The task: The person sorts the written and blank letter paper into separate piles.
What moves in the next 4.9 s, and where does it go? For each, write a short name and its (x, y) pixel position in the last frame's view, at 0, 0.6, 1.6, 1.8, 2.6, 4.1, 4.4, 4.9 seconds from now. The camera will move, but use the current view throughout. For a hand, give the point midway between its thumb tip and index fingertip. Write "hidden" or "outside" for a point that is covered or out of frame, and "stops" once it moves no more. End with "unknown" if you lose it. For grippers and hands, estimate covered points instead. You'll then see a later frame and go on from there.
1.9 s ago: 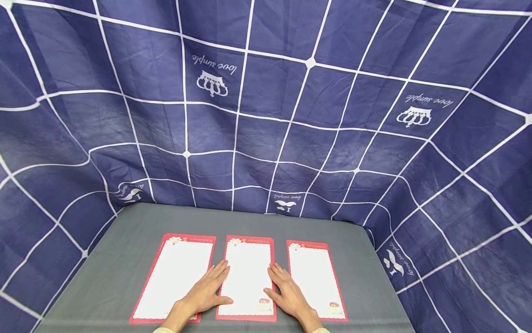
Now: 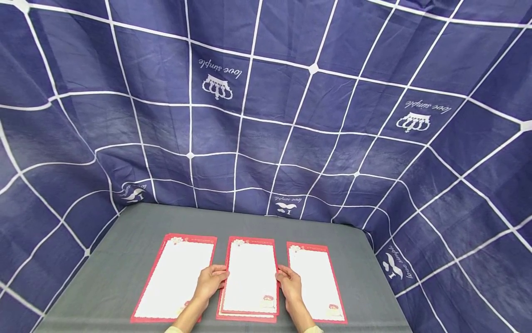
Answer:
red-bordered letter paper: (250, 276) (250, 277) (242, 269) (235, 264) (197, 268) (178, 275) stops
left hand: (222, 275) (221, 274) (212, 261) (204, 256) (164, 258) unknown
right hand: (274, 275) (275, 274) (269, 261) (262, 256) (226, 260) (240, 262) (266, 272) (264, 284)

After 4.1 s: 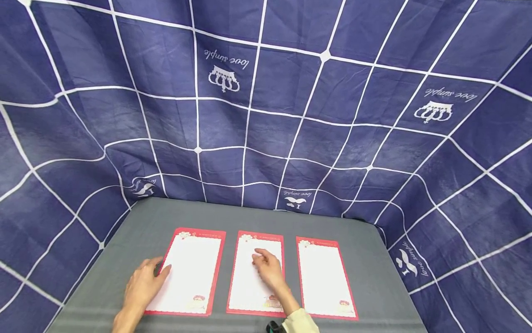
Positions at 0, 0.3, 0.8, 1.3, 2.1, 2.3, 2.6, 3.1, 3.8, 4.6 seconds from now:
right hand: (249, 258) (275, 268) (274, 280) (274, 280) (274, 278) (274, 277) (276, 273) (281, 267) (283, 269) (275, 266)

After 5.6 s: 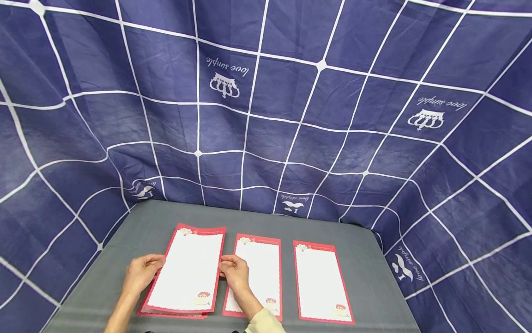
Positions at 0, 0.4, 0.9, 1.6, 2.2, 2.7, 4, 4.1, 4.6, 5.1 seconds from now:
red-bordered letter paper: (257, 277) (257, 277) (257, 277) (257, 277) (257, 277) (257, 277) (257, 277) (257, 277) (273, 265) (271, 274)
left hand: (157, 263) (154, 269) (150, 271) (151, 274) (188, 264) (233, 281) (232, 278) (232, 278) (232, 274) (228, 264)
right hand: (214, 267) (210, 271) (208, 273) (205, 274) (248, 265) (272, 275) (269, 279) (269, 279) (268, 276) (278, 269)

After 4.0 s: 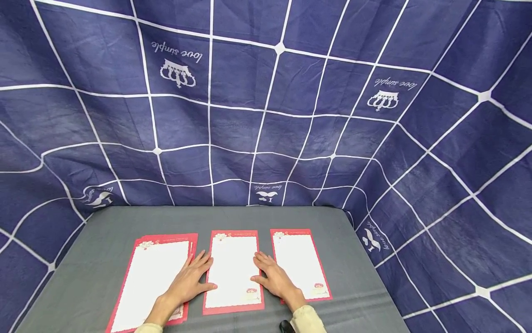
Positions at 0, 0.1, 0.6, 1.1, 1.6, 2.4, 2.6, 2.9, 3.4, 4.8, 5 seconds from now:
red-bordered letter paper: (234, 271) (234, 271) (234, 266) (236, 273) (235, 272) (241, 268) (250, 263) (271, 259) (295, 264) (300, 266) (299, 266)
left hand: (210, 277) (210, 277) (210, 273) (204, 264) (203, 267) (210, 263) (220, 259) (241, 256) (268, 263) (280, 268) (270, 268)
right hand: (249, 272) (249, 272) (248, 269) (257, 260) (258, 262) (266, 254) (275, 250) (295, 245) (316, 248) (320, 257) (316, 254)

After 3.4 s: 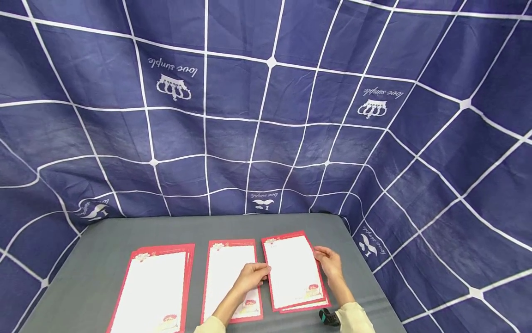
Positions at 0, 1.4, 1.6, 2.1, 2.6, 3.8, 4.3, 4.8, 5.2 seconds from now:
red-bordered letter paper: (232, 279) (232, 279) (232, 279) (232, 279) (232, 279) (225, 278) (221, 277) (221, 282) (221, 283)
left hand: (265, 271) (278, 275) (268, 275) (211, 283) (210, 292) (211, 295) (211, 291) (203, 279) (199, 281)
right hand: (313, 254) (317, 263) (314, 260) (253, 274) (245, 284) (246, 285) (245, 281) (249, 275) (254, 270)

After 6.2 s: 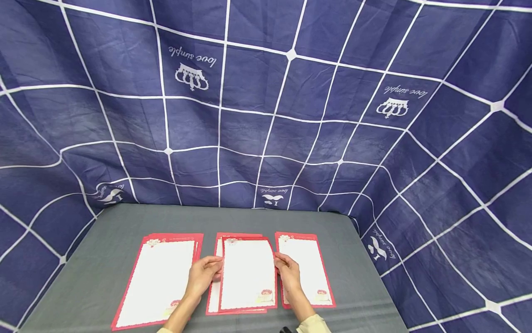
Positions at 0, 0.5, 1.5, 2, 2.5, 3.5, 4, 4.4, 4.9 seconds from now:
red-bordered letter paper: (249, 273) (261, 266) (300, 266) (308, 268) stops
left hand: (217, 266) (231, 258) (271, 260) (281, 267) (283, 275) (246, 279) (216, 279) stops
right hand: (273, 261) (287, 257) (322, 253) (330, 258) (326, 262) (271, 261) (249, 281) stops

